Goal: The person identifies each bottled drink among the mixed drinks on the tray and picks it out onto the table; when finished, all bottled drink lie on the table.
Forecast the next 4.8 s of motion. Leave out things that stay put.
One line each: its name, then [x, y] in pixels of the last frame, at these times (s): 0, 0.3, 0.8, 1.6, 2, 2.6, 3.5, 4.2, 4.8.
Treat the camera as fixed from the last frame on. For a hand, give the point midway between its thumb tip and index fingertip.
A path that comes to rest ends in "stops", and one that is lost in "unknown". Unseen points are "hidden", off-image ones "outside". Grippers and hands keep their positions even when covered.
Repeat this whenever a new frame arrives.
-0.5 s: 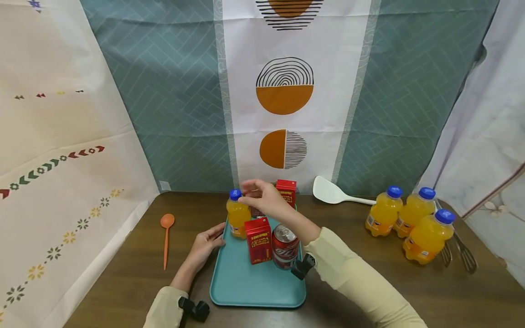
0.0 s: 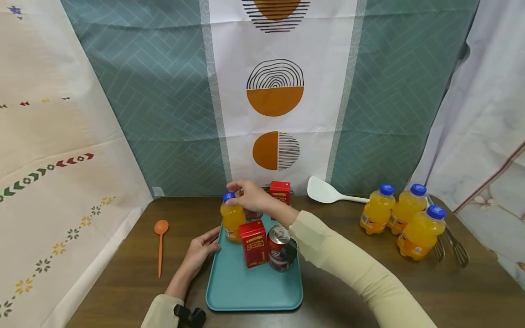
orange drink bottle with blue cap: [233, 219] [233, 219] [233, 219] [234, 217] [238, 205] [255, 191] [306, 191] [346, 212] [368, 225]
right hand: [223, 195] [223, 198] [223, 201] [224, 199] [229, 186] [250, 168] [308, 167] [349, 190] [373, 205]

